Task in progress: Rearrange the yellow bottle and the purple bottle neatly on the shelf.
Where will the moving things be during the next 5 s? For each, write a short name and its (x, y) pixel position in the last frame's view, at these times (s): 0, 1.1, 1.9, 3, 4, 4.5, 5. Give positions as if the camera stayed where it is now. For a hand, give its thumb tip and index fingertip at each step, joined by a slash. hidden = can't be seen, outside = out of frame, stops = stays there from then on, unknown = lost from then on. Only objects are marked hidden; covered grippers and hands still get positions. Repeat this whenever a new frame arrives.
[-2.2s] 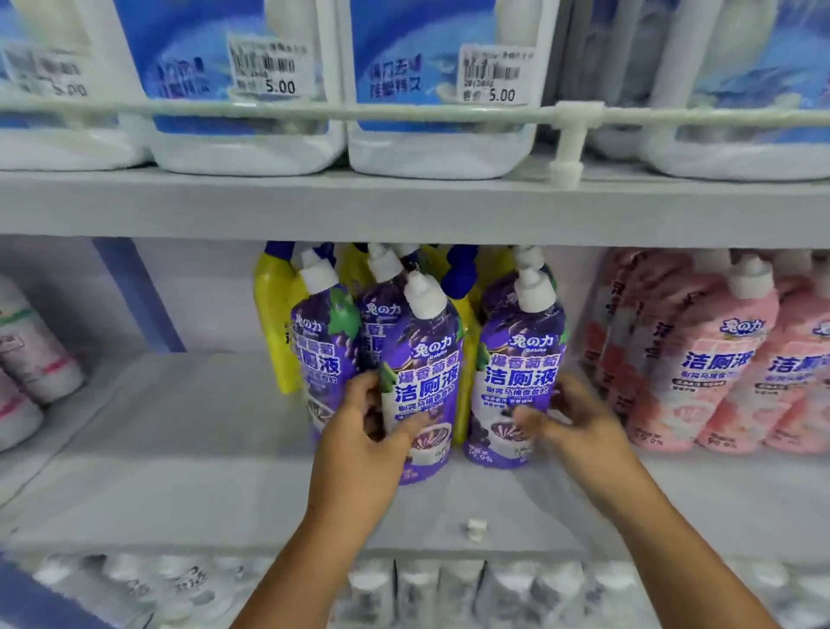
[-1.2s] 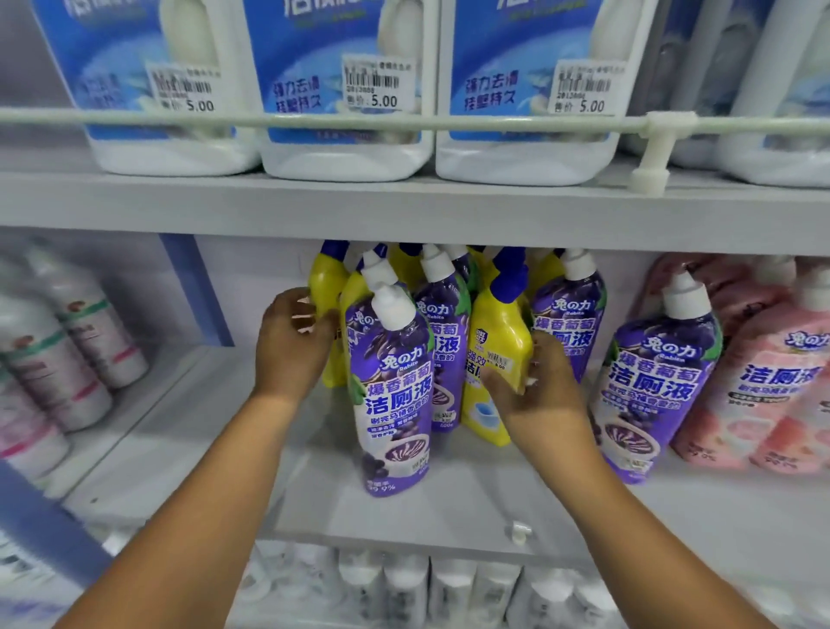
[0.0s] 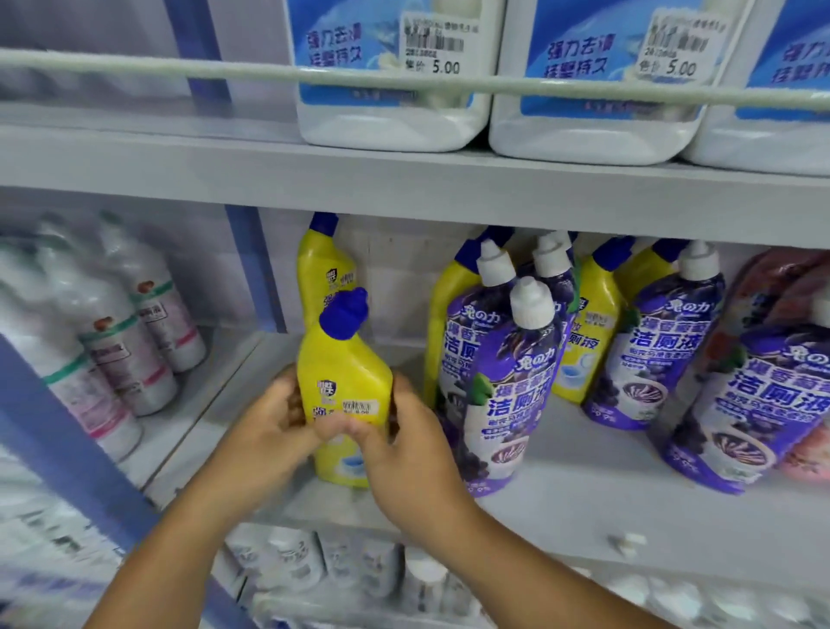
purple toilet cleaner bottle: (506, 393) (506, 393) (506, 393) (506, 393) (531, 395) (529, 392) (529, 379)
yellow bottle with blue cap: (345, 393) (323, 291) stops
yellow bottle with blue cap: (447, 305) (442, 320) (298, 382) (258, 322) stops
yellow bottle with blue cap: (590, 324) (576, 341) (622, 431) (344, 349) stops
yellow bottle with blue cap: (648, 270) (648, 270) (648, 270) (648, 270) (648, 270) (653, 299) (658, 333)
left hand: (360, 438)/(339, 386) (476, 264)/(473, 259) (287, 298)/(288, 279) (253, 312)/(249, 303) (521, 418)/(513, 381) (521, 413)/(511, 372) (625, 446)/(602, 406)
right hand: (347, 418)/(357, 381) (588, 305)/(606, 284) (644, 453)/(649, 402) (386, 398)/(374, 373) unknown

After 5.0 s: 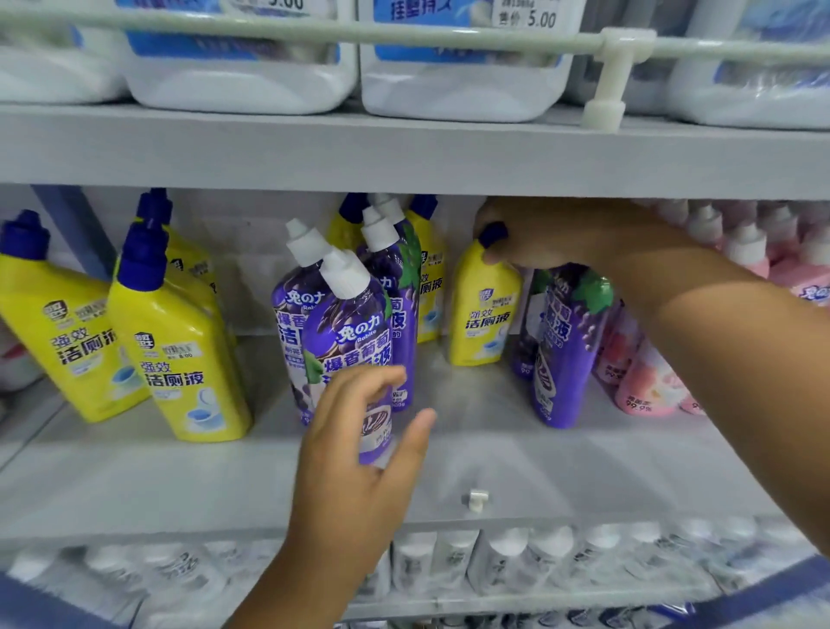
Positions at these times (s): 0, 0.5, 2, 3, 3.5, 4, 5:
purple toilet cleaner bottle: (571, 340) (571, 340) (571, 340) (571, 340) (590, 314) (614, 310) (578, 280)
purple toilet cleaner bottle: (534, 318) (534, 318) (534, 318) (534, 318) (557, 272) (520, 304) (493, 285)
yellow bottle with blue cap: (485, 298) (455, 383) outside (102, 379) stops
yellow bottle with blue cap: (425, 272) (425, 272) (154, 446) (175, 405) stops
left hand: (425, 412)/(406, 376) (472, 407)/(433, 368) (28, 416)/outside (380, 437)/(377, 431) (547, 298)/(543, 270) (514, 311)/(510, 292) (485, 321)/(461, 290)
right hand: (478, 277)/(468, 261) (464, 273)/(451, 271) (122, 467)/(151, 393) (547, 370)/(549, 356) (546, 354)/(583, 319) (562, 342)/(590, 308) (534, 321)/(550, 288)

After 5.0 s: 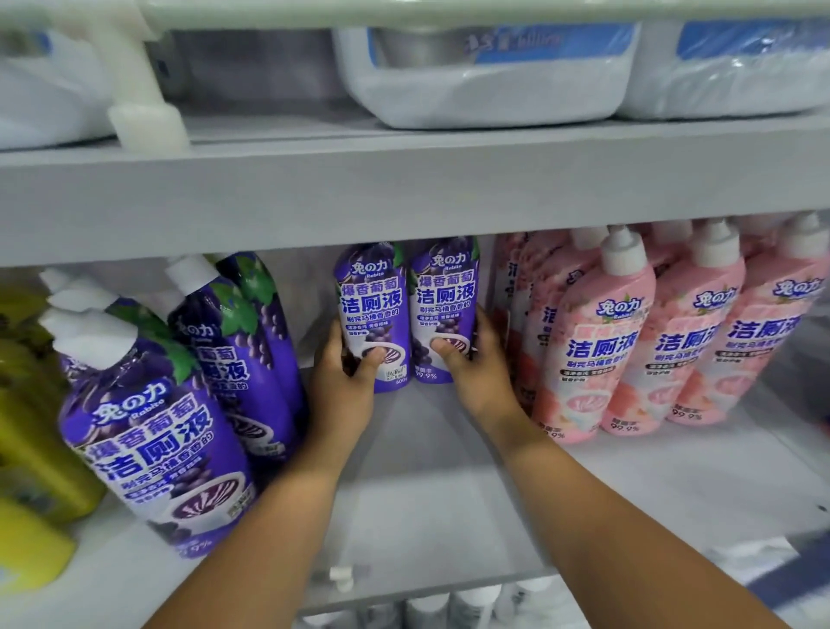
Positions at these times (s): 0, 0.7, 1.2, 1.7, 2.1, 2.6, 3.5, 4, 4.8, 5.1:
purple toilet cleaner bottle: (158, 447) (158, 447) (158, 447) (158, 447) (171, 435) (348, 352) (373, 313) (375, 314) (374, 264) (374, 264)
purple toilet cleaner bottle: (445, 305) (438, 289) (418, 242) stops
purple toilet cleaner bottle: (373, 311) (373, 294) (346, 248) stops
purple toilet cleaner bottle: (233, 370) (233, 370) (233, 370) (233, 370) (237, 356) (445, 331) (444, 306) (444, 308) (426, 257) (426, 257)
left hand: (380, 349)/(355, 314) (375, 336)/(360, 307) (376, 375)/(352, 347) (126, 496)/(92, 453) (201, 492)/(158, 447) (358, 400)/(343, 360) (370, 359)/(354, 329) (367, 360)/(354, 332) (343, 414)/(324, 387) (127, 456)/(66, 433)
right hand: (438, 343)/(451, 305) (431, 328)/(446, 297) (437, 337)/(461, 317) (258, 395)/(277, 361) (236, 396)/(257, 360) (456, 359)/(453, 328) (440, 352)/(452, 315) (443, 350)/(456, 315) (449, 358)/(466, 346) (297, 384)/(314, 356)

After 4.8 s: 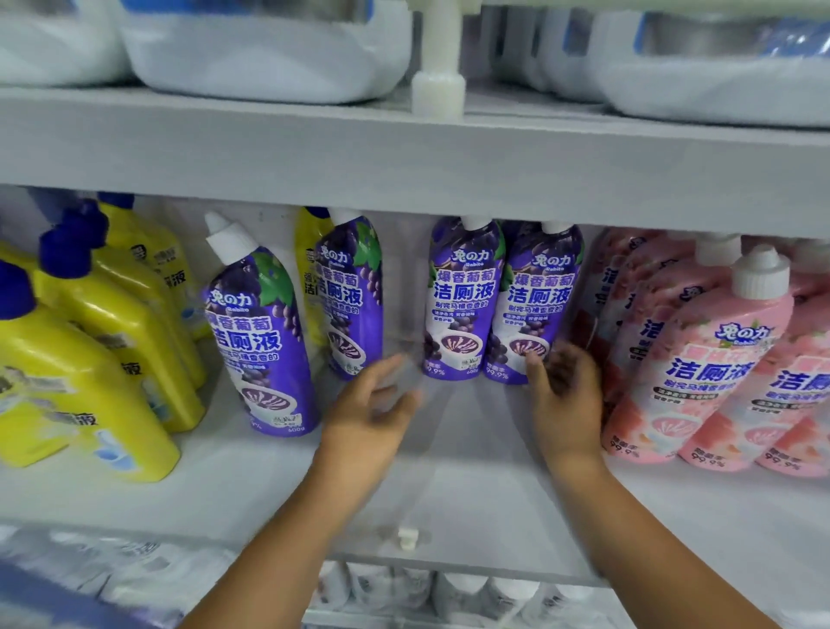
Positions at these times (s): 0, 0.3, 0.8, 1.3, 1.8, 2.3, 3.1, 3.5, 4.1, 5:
purple toilet cleaner bottle: (261, 335) (261, 335) (270, 340) (441, 337) (458, 319) (460, 314) (468, 317) stops
purple toilet cleaner bottle: (350, 296) (350, 296) (351, 313) (553, 342) (544, 323) (540, 318) (539, 329) stops
yellow bottle with blue cap: (78, 389) (78, 389) (78, 389) (78, 389) (78, 389) (78, 389) (78, 389) (78, 389) (245, 369) (288, 279)
yellow bottle with blue cap: (311, 266) (311, 266) (311, 266) (311, 266) (311, 266) (311, 266) (311, 266) (311, 266) (312, 263) (326, 283)
left hand: (423, 388)/(407, 359) (247, 387)/(198, 357) (285, 400)/(266, 358) (439, 394)/(430, 355) (454, 366)/(438, 329) (460, 369)/(435, 339) (303, 425)/(287, 411) (87, 436)/(12, 383) (235, 410)/(226, 379) (287, 303)/(280, 280)
right hand: (531, 354)/(548, 345) (385, 352)/(403, 329) (358, 347)/(374, 323) (551, 382)/(557, 343) (540, 357)/(553, 317) (540, 365)/(553, 335) (421, 402)/(431, 400) (330, 313)/(357, 298) (331, 316)/(348, 299) (354, 309)/(365, 283)

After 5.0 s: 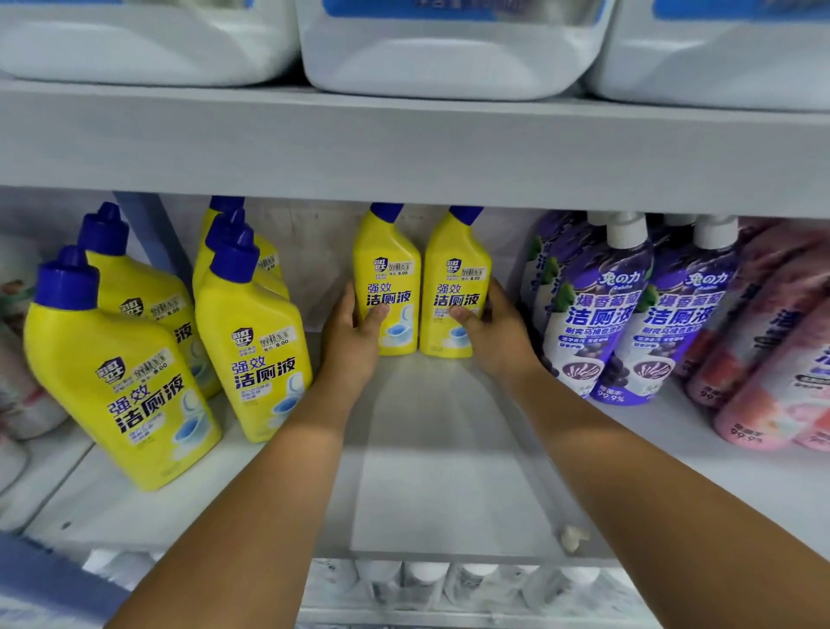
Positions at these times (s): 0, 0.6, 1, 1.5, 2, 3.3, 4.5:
yellow bottle with blue cap: (255, 344) (255, 344) (255, 344) (261, 345) (456, 308) (454, 299) (441, 248)
yellow bottle with blue cap: (123, 383) (123, 383) (123, 383) (134, 382) (320, 346) (385, 295) (353, 252)
yellow bottle with blue cap: (455, 285) (453, 285) (405, 252) stops
left hand: (387, 307)/(373, 283) (384, 302)/(355, 276) (247, 398)/(262, 389) (151, 414)/(113, 390) (320, 386)/(311, 346) (384, 316)/(369, 290) (108, 355)/(69, 332)
right hand: (455, 310)/(462, 283) (450, 306)/(461, 286) (381, 362)/(383, 362) (266, 373)/(279, 342) (460, 333)/(460, 307) (463, 325)/(471, 299) (276, 332)/(284, 309)

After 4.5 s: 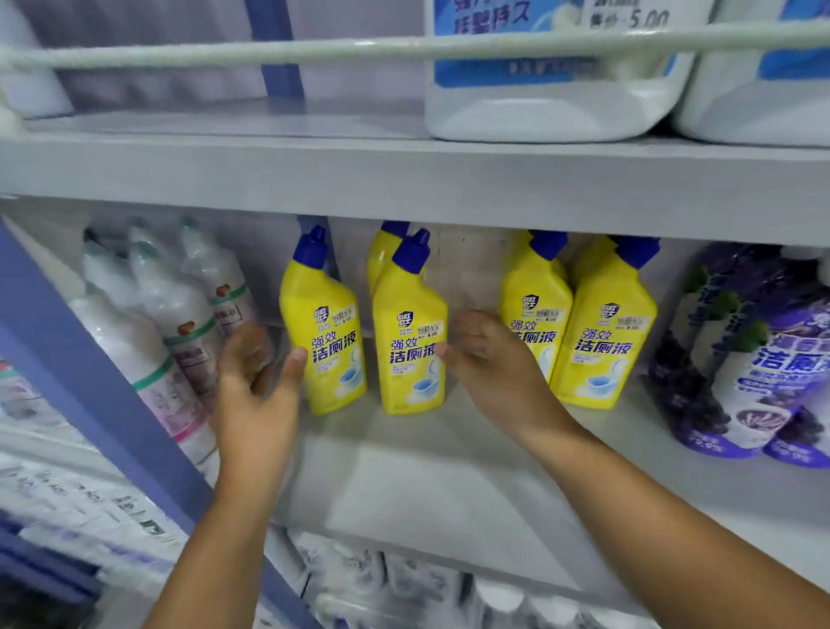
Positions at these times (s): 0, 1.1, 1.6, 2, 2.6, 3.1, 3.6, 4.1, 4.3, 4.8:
yellow bottle with blue cap: (385, 259) (385, 259) (385, 259) (385, 259) (395, 305) (527, 377) (524, 367) stops
yellow bottle with blue cap: (411, 331) (617, 359) (614, 351) (612, 352) (614, 351) (615, 350) (615, 349) (613, 350) (616, 349) (622, 349)
yellow bottle with blue cap: (323, 331) (545, 351) (553, 343) (556, 340) (542, 288) (542, 288) (542, 288) (542, 288) (534, 279) (525, 278)
yellow bottle with blue cap: (606, 331) (606, 331) (606, 331) (606, 331) (606, 331) (606, 331) (606, 331) (606, 331) (634, 277) (622, 274)
yellow bottle with blue cap: (534, 311) (534, 311) (534, 311) (534, 311) (534, 311) (534, 311) (534, 311) (534, 311) (546, 258) (530, 257)
left hand: (299, 354)/(271, 331) (521, 370)/(510, 340) (521, 371)/(506, 336) (523, 367)/(508, 333) (415, 312)/(392, 302) (529, 407)/(522, 367) (537, 397)/(515, 338) (451, 264)/(470, 284) (480, 276)/(523, 296) (490, 289)/(527, 308)
right hand: (436, 346)/(444, 326) (634, 371)/(633, 348) (621, 381)/(637, 361) (623, 380)/(637, 356) (622, 380)/(637, 359) (622, 380)/(635, 362) (620, 380)/(637, 360) (697, 291)/(645, 301) (676, 290)/(624, 291) (667, 288)/(606, 295)

